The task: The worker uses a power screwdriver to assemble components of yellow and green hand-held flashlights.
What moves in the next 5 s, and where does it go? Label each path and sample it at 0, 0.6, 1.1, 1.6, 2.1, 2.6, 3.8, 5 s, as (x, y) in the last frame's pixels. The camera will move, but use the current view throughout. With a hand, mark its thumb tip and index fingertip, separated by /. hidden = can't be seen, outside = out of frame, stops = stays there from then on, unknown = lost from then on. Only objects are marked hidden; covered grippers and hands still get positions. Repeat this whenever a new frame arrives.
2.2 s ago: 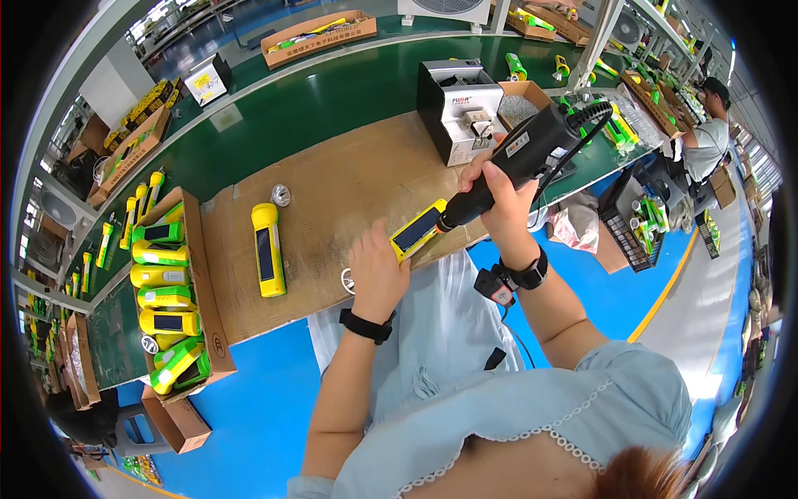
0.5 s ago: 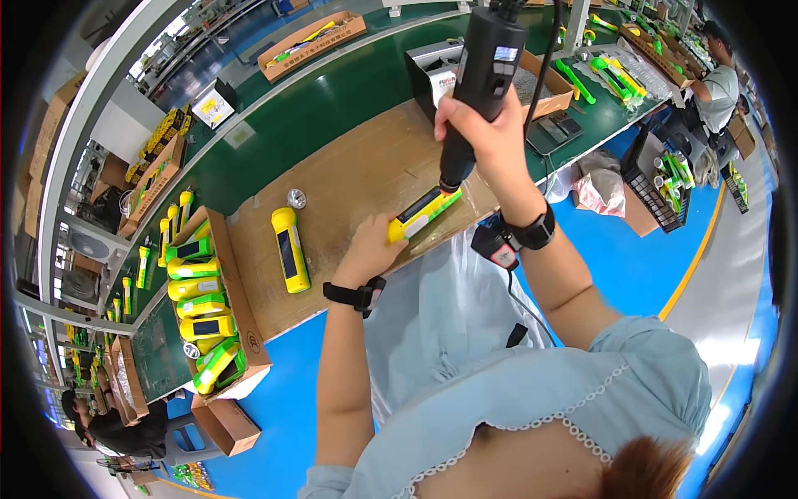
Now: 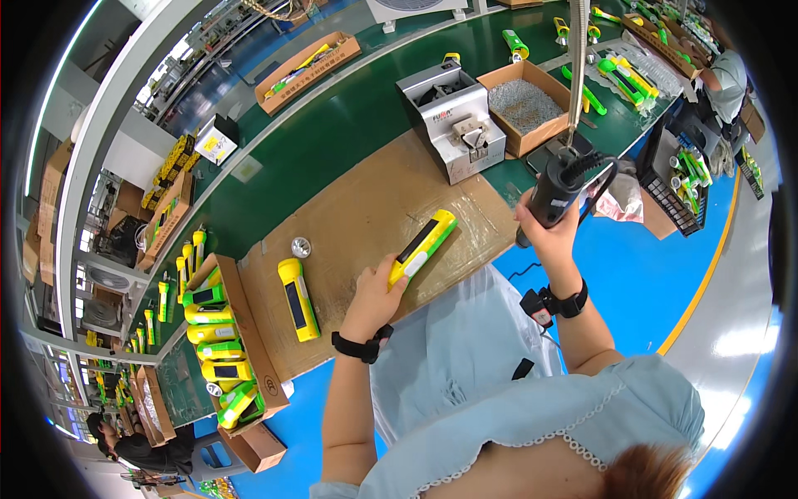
black power screwdriver: (554, 193) (548, 230) (554, 88) (477, 62) (510, 172) (488, 157) (434, 161) (503, 161)
yellow and green flashlight: (420, 248) (383, 101) stops
yellow and green flashlight: (298, 299) (298, 299) (298, 299) (358, 294) (406, 270) (411, 271) (411, 267) (413, 278)
left hand: (407, 277)/(396, 255) (403, 136)/(366, 128) (334, 327)/(313, 317) (401, 310)/(385, 288) (440, 270)/(411, 246) (409, 292)/(387, 271) (405, 287)/(386, 269) (412, 297)/(388, 276)
right hand: (515, 209)/(541, 181) (507, 244)/(532, 205) (508, 109)/(530, 72) (452, 74)/(475, 66) (473, 192)/(478, 148) (450, 176)/(460, 133) (409, 183)/(415, 151) (474, 173)/(478, 149)

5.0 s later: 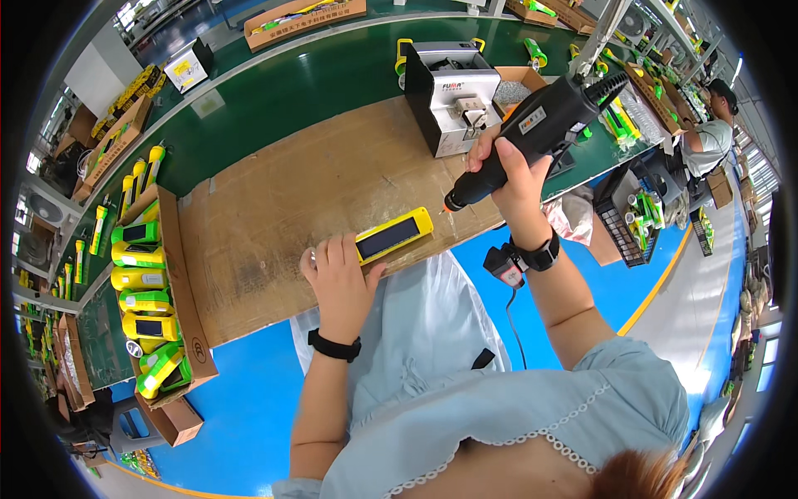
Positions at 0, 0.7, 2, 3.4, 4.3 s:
black power screwdriver: (524, 137) (502, 146) (473, 145) (407, 137) (364, 140)
right hand: (494, 139)/(499, 119) (466, 160)/(475, 126) (440, 161)/(451, 132) (367, 154)/(378, 111) (332, 175)/(335, 131)

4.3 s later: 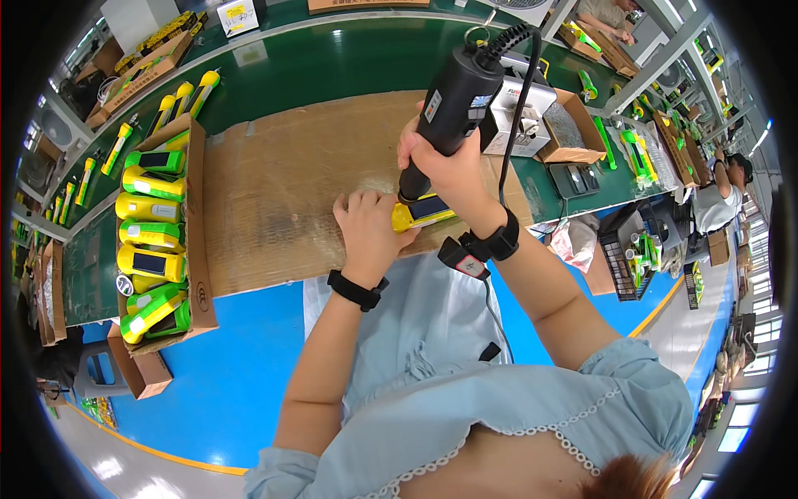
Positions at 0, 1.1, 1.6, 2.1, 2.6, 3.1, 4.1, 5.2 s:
black power screwdriver: (449, 115) (595, 100) (551, 101) (534, 176) (528, 176) (521, 180) (478, 143) (588, 88)
yellow and green flashlight: (418, 212) (428, 211) (429, 211) (414, 214) (410, 214) (409, 213) (408, 213) (350, 121)
left hand: (411, 228)/(396, 204) (408, 234)/(396, 206) (409, 233)/(397, 206) (410, 229)/(399, 204) (413, 229)/(401, 203) (413, 230)/(400, 205) (404, 229)/(394, 200) (328, 148)/(320, 141)
right hand: (410, 139)/(422, 100) (575, 81)/(596, 85) (538, 86)/(542, 81) (496, 174)/(512, 139) (494, 170)/(511, 140) (472, 178)/(499, 143) (429, 159)/(453, 124) (482, 213)/(495, 195)

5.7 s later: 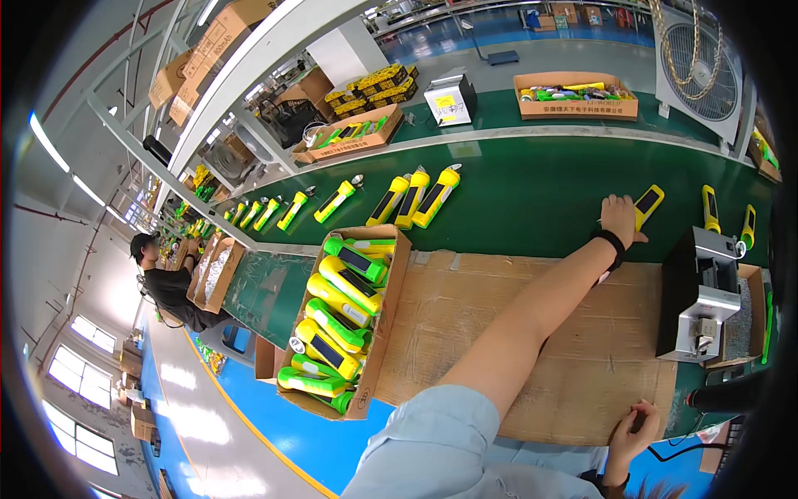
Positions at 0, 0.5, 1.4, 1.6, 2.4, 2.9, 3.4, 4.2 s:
black power screwdriver: (736, 397) (736, 397) (736, 397) (724, 422) hidden hidden hidden hidden
yellow and green flashlight: (436, 196) (436, 196) (504, 336) (501, 339) (562, 424) (571, 422) (574, 422) (575, 427)
yellow and green flashlight: (411, 200) (411, 200) (481, 319) (473, 332) stops
left hand: (640, 237)/(624, 204) (432, 208)/(399, 195) (505, 359)/(481, 319) (502, 370)/(501, 341) (578, 433)/(575, 404) (553, 426)/(559, 403) (553, 426)/(564, 402) (552, 428)/(565, 406)
right hand: (636, 416)/(639, 410) (634, 424)/(633, 420) (700, 404)/(727, 400) (711, 363)/(737, 346) (719, 357)/(736, 345) (754, 285)/(763, 282) (728, 336)/(744, 308) (680, 398)/(707, 364)

